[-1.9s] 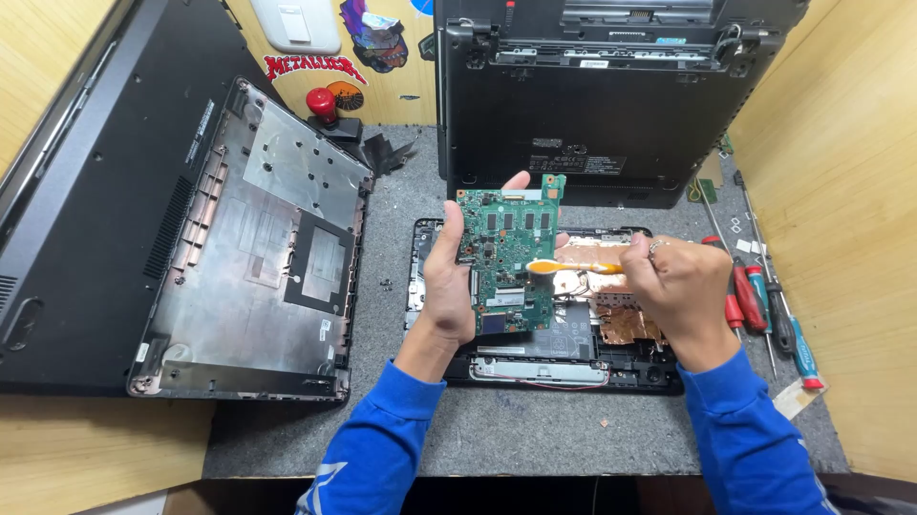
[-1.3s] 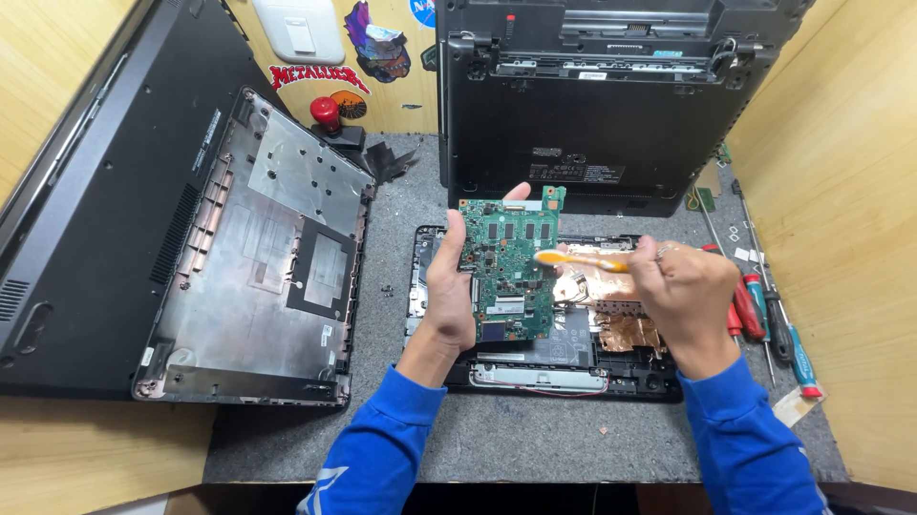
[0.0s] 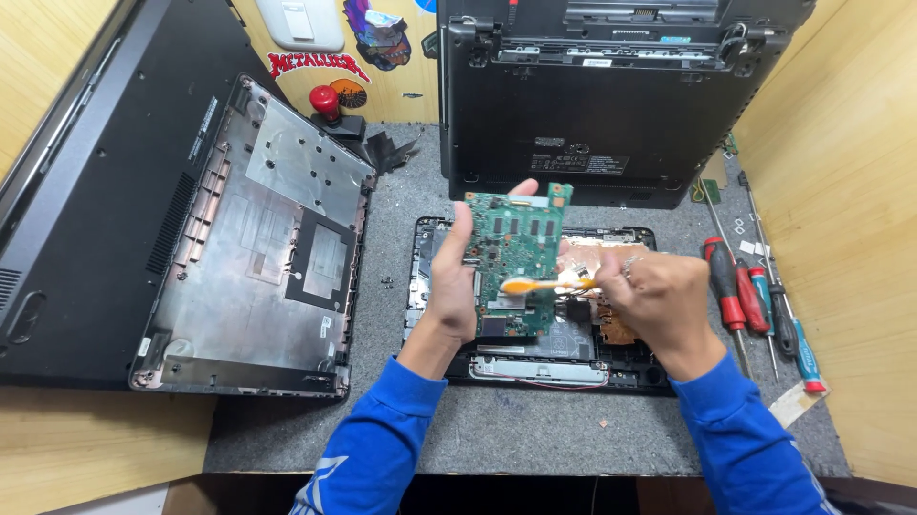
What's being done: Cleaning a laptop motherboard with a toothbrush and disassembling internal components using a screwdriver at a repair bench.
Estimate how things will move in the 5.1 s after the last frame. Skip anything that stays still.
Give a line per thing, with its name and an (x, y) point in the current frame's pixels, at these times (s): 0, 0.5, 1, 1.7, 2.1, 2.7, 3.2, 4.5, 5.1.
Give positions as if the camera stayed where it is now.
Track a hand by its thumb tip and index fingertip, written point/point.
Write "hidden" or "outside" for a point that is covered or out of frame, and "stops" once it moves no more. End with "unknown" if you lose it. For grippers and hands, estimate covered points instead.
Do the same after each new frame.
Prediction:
green laptop motherboard: (514, 262) (512, 261) (493, 247) (489, 240) (485, 241) (478, 238) (533, 259) (549, 212) (512, 208)
orange and white toothbrush: (567, 285) (577, 269) (559, 299) (572, 284) (540, 299) (568, 272) (575, 226) (601, 241) (634, 193)
left hand: (463, 201)/(534, 183) (455, 197)/(532, 179) (432, 195)/(505, 166) (423, 197)/(490, 163) (420, 202)/(481, 165) (407, 197)/(471, 160) (527, 287)/(533, 223) (496, 259)/(543, 199) (510, 213)/(507, 196)
right hand: (609, 255)/(639, 308) (627, 244)/(645, 296) (601, 259)/(636, 309) (620, 247)/(653, 300) (589, 267)/(620, 311) (622, 248)/(646, 298) (596, 243)/(617, 275) (614, 257)/(625, 263) (646, 220)/(653, 248)

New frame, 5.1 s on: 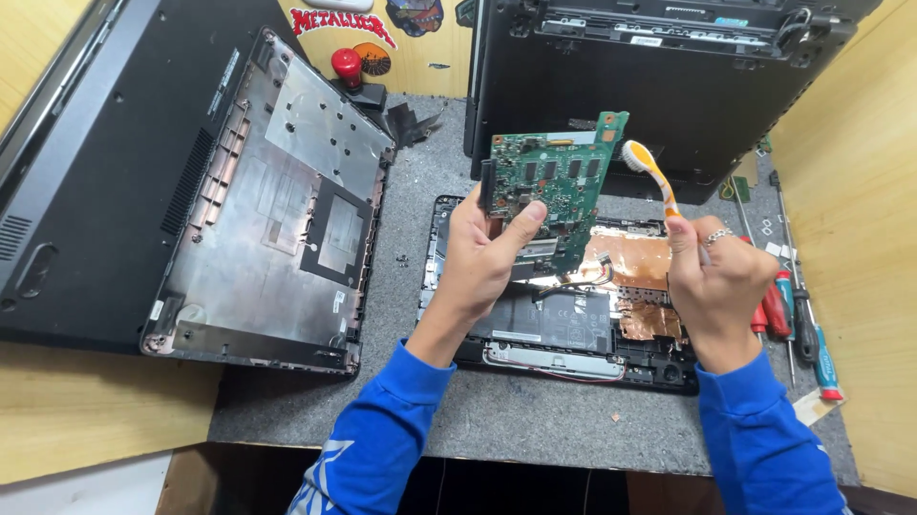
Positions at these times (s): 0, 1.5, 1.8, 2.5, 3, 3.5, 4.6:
green laptop motherboard: (547, 197) (511, 193) (507, 190) (505, 196) (517, 201) (533, 212) (547, 218)
orange and white toothbrush: (665, 190) (557, 259) (545, 282) (555, 265) (592, 238) (643, 206) (544, 256)
left hand: (545, 203)/(543, 185) (390, 179)/(487, 152) (417, 178)/(487, 141) (425, 184)/(476, 164) (420, 171)/(488, 157) (442, 173)/(510, 164) (465, 188)/(554, 156)
right hand: (676, 219)/(679, 248) (587, 269)/(588, 256) (572, 295)/(580, 284) (581, 278)/(596, 276) (611, 256)/(620, 254) (653, 230)/(661, 235) (563, 272)/(580, 271)

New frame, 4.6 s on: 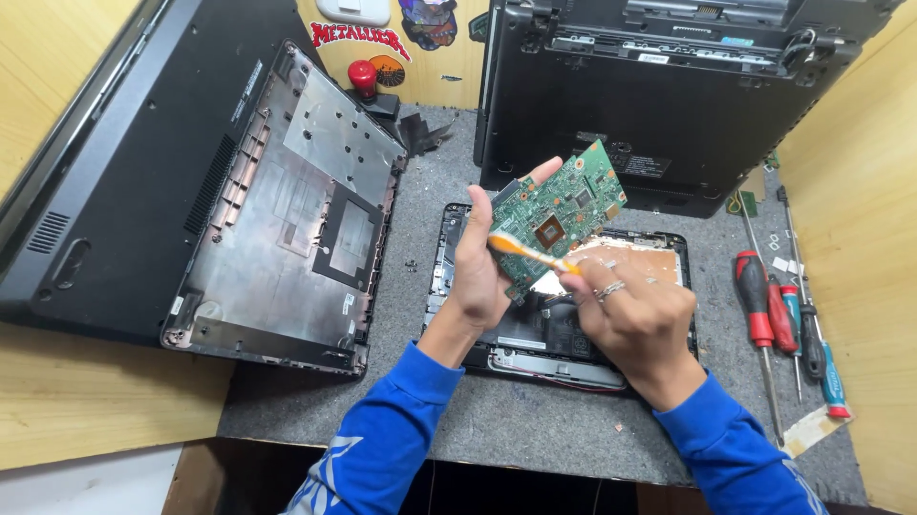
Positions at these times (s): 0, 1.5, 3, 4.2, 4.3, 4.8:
green laptop motherboard: (553, 220) (551, 222) (536, 183) (398, 164) (397, 166) (404, 180)
orange and white toothbrush: (549, 259) (561, 264) (624, 224) (679, 215) stops
left hand: (474, 189)/(561, 161) (504, 190)/(555, 160) (493, 174)/(517, 146) (385, 168)/(367, 143) (379, 168)/(355, 137) (370, 162)/(382, 145)
right hand: (567, 275)/(585, 275) (589, 283)/(596, 282) (640, 249)/(643, 249) (690, 225)/(698, 245) stops

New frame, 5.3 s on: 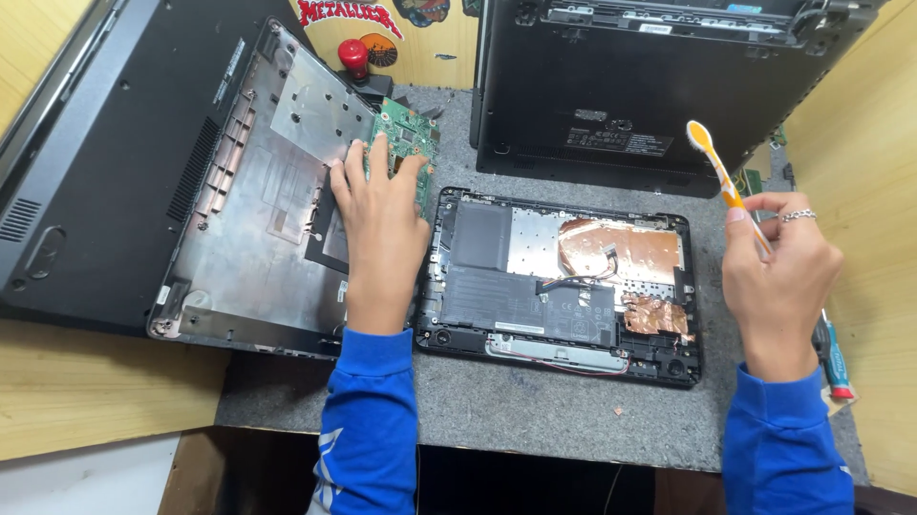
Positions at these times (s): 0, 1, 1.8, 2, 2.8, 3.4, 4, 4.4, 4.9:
orange and white toothbrush: (725, 180) (615, 296) (624, 306) (658, 284) (653, 314) (701, 281) (612, 308) (606, 308) (631, 312)
crumpled copper foil piece: (655, 315) (655, 315) (655, 315) (640, 333) (636, 328) (635, 328) (624, 325) (620, 355) (629, 356)
short black cable: (582, 279) (598, 258) (595, 254) (594, 255) (596, 254) (597, 257) (597, 252) (575, 246) (564, 262)
left hand: (394, 214)/(420, 167) (574, 279)/(568, 280) (577, 274)/(566, 228) (574, 273)/(561, 233) (574, 274)/(563, 228) (576, 273)/(560, 233) (578, 274)/(564, 228) (572, 266)/(569, 231) (555, 259)/(563, 236)
right hand: (741, 210)/(745, 212) (637, 331)/(651, 330) (639, 337)/(656, 341) (669, 308)/(687, 313) (672, 334)/(688, 356) (703, 311)/(718, 321) (637, 335)/(657, 336) (620, 335)/(636, 343) (652, 334)/(671, 346)

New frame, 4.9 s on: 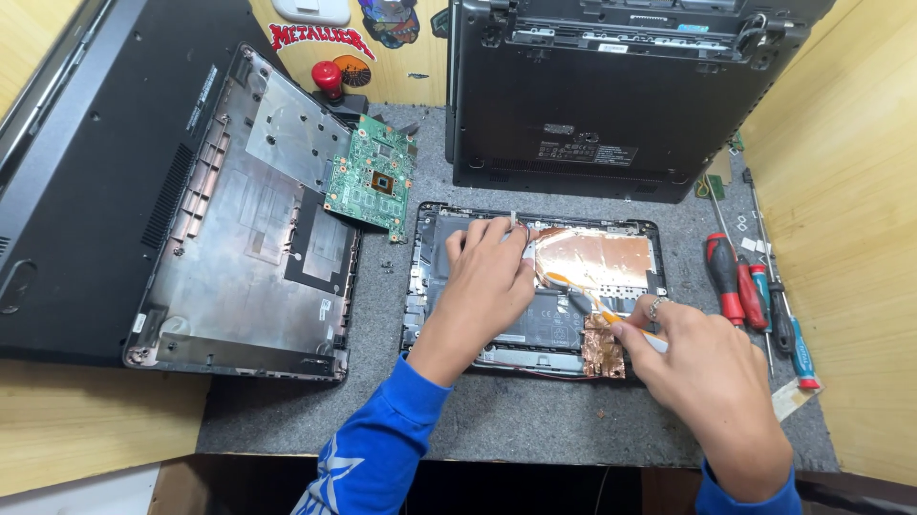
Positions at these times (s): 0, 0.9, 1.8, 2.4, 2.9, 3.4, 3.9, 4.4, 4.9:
orange and white toothbrush: (600, 309) (548, 247) (543, 295) (561, 291) (550, 269) (532, 269) (536, 288) (560, 270) (557, 288)
left hand: (526, 261)/(534, 239) (513, 229)/(511, 244) (473, 243)/(487, 223) stops
right hand: (621, 329)/(639, 340) (565, 273)/(580, 273) (568, 312)/(577, 324) (579, 319)/(597, 324) (563, 300)/(583, 298) (548, 298)/(561, 296) (558, 310)/(569, 312) (581, 296)/(593, 299) (576, 315)/(592, 323)

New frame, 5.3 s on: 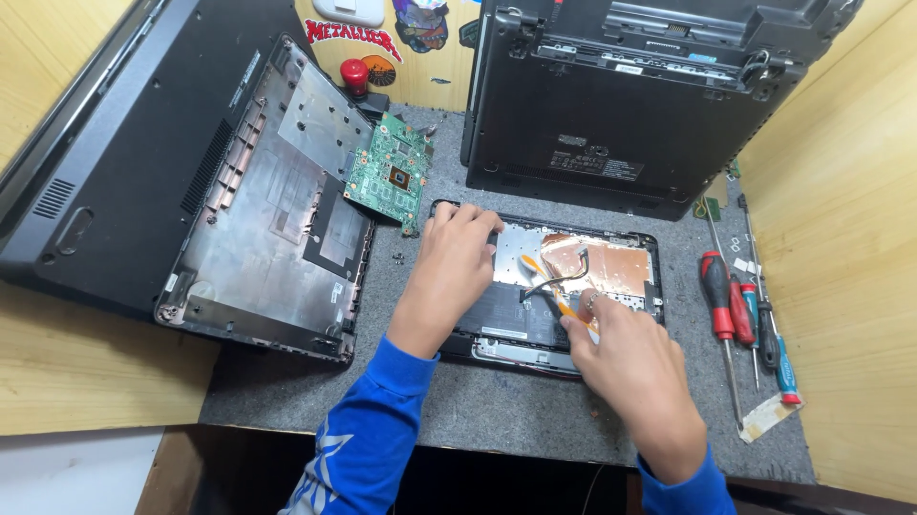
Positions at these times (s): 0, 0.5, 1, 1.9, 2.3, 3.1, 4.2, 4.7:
orange and white toothbrush: (555, 295) (564, 302) (571, 287) stops
left hand: (487, 247)/(499, 229) (486, 246)/(500, 229) (484, 244)/(501, 227) (486, 246)/(501, 226) (488, 246)/(502, 227) (496, 247)/(502, 229) (584, 349)/(634, 370) unknown
right hand: (571, 321)/(586, 328) (585, 324)/(599, 338) (591, 310)/(606, 325) (588, 319)/(601, 323) (584, 312)/(597, 312) (590, 316)/(605, 321) stops

